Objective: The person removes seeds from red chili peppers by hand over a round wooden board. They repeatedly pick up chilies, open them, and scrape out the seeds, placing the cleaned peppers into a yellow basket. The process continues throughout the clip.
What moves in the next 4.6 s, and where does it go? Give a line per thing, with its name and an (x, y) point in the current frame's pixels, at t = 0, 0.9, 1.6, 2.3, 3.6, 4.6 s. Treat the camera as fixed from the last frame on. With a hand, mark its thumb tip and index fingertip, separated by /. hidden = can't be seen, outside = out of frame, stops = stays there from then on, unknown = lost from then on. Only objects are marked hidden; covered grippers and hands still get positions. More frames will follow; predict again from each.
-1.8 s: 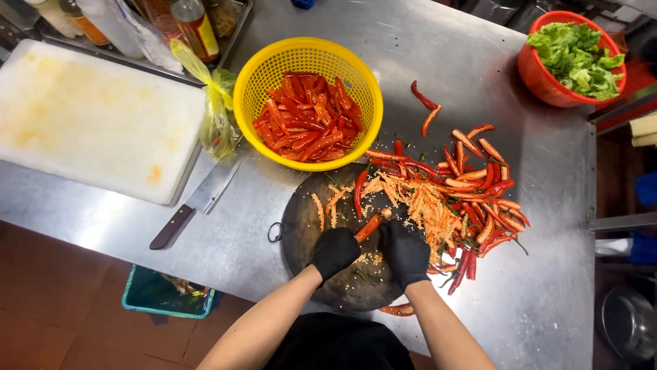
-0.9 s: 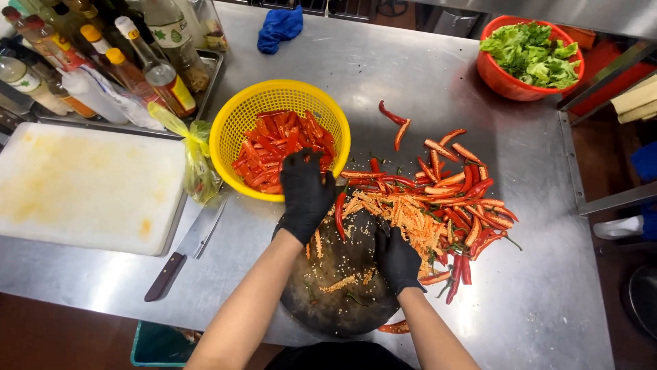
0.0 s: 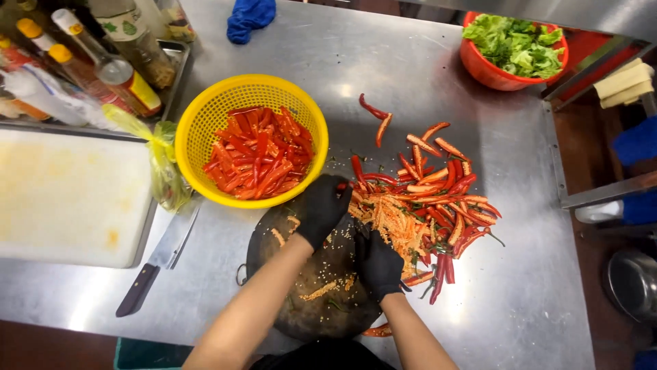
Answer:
red chili half: (343, 187) (337, 260) (342, 251) (339, 247) (333, 241) hidden
metal spoon: hidden (424, 269) (409, 231) (388, 233) hidden hidden
left hand: (349, 191)/(345, 185) (320, 283)/(319, 288) (325, 261)/(317, 262) (325, 260)/(316, 264) (321, 263)/(318, 268) (299, 191)/(293, 170)
right hand: (357, 237)/(370, 245) (354, 269)/(357, 261) (360, 257)/(363, 259) (336, 258)/(335, 264) (333, 229)/(346, 235) (340, 240)/(352, 246)

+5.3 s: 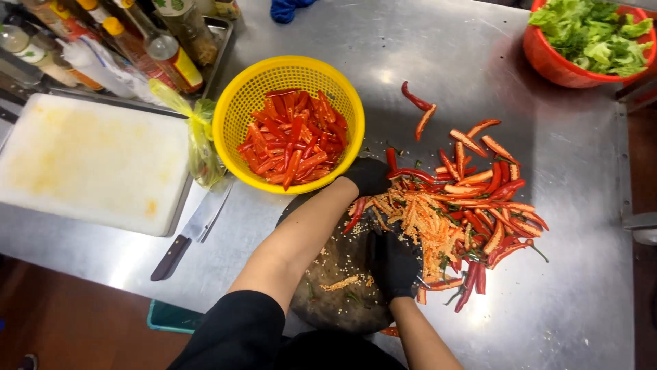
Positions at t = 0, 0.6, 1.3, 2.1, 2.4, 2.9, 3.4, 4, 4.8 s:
red chili half: (368, 181) (364, 187) (358, 241) (359, 249) (345, 203) hidden hidden hidden hidden
red chili half: hidden (362, 172) (362, 172) (362, 172) (362, 172) hidden hidden (369, 248) (365, 238)
metal spoon: (422, 282) (431, 279) (444, 275) (433, 283) (429, 286) hidden hidden (431, 285) (435, 286)
left hand: (393, 187)/(385, 178) (378, 189)/(375, 192) (346, 246)/(344, 249) (345, 258)/(344, 265) (331, 221)/(331, 228) (378, 177)/(380, 166) (385, 168)/(384, 165) (356, 257)/(357, 256) (355, 255)/(354, 267)
right hand: (369, 233)/(381, 244) (370, 233)/(381, 247) (370, 255)/(379, 253) (386, 223)/(397, 230) (388, 228)/(398, 240) (388, 228)/(399, 238) (387, 228)/(399, 238) (390, 229)/(399, 241) (363, 262)/(371, 261)

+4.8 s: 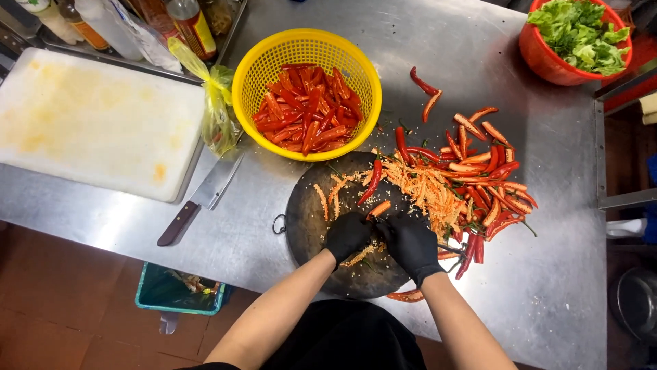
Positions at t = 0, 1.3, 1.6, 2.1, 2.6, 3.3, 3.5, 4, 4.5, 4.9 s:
red chili half: (379, 210) (374, 215) (375, 214) (369, 209) (365, 210) (377, 212) (381, 206) hidden hidden hidden
metal spoon: (450, 249) (456, 196) (450, 196) (440, 238) (431, 246) (414, 201) (410, 211) (408, 216) (428, 237) (442, 251)
handful of split red chilies: hidden hidden hidden hidden hidden (485, 177) (485, 177) (485, 177) (498, 165) (463, 172)
left hand: (372, 222)/(369, 235) (368, 216)/(356, 231) (369, 217)/(355, 230) (368, 218)/(357, 234) (365, 216)/(356, 231) (368, 219)/(359, 237) (366, 208)/(361, 223) (428, 177)/(418, 170) (510, 224)/(514, 167) (460, 176)/(465, 164)
right hand: (381, 227)/(388, 227) (395, 219)/(401, 221) (394, 219)/(395, 222) (378, 213)/(387, 212) (374, 211)/(382, 213) (406, 202)/(411, 210) (404, 211)/(408, 218) (404, 218)/(406, 220) (416, 208)/(417, 210) (407, 217)/(406, 214)

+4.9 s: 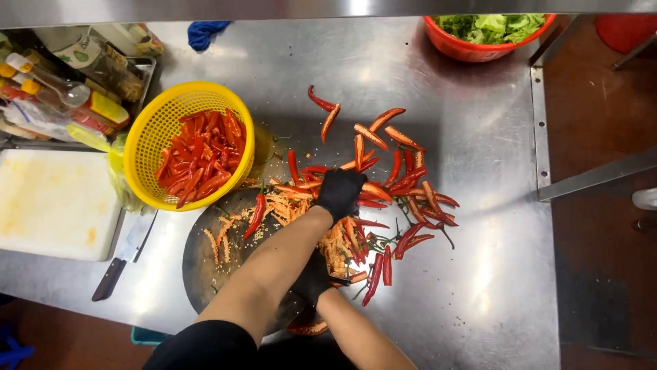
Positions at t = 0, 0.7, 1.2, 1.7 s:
metal spoon: (339, 281) (269, 255) (266, 257) (299, 258)
handful of split red chilies: (361, 190) (245, 235) (210, 228) (210, 228)
red chili half: hidden (264, 259) (271, 240) (267, 263)
left hand: (358, 194)/(361, 182) (245, 242)/(248, 215) (265, 260)/(266, 252) (268, 253)/(266, 249)
right hand: (293, 251)/(299, 246) (257, 260)/(274, 255) (254, 257)/(269, 256) (289, 260)/(301, 273)

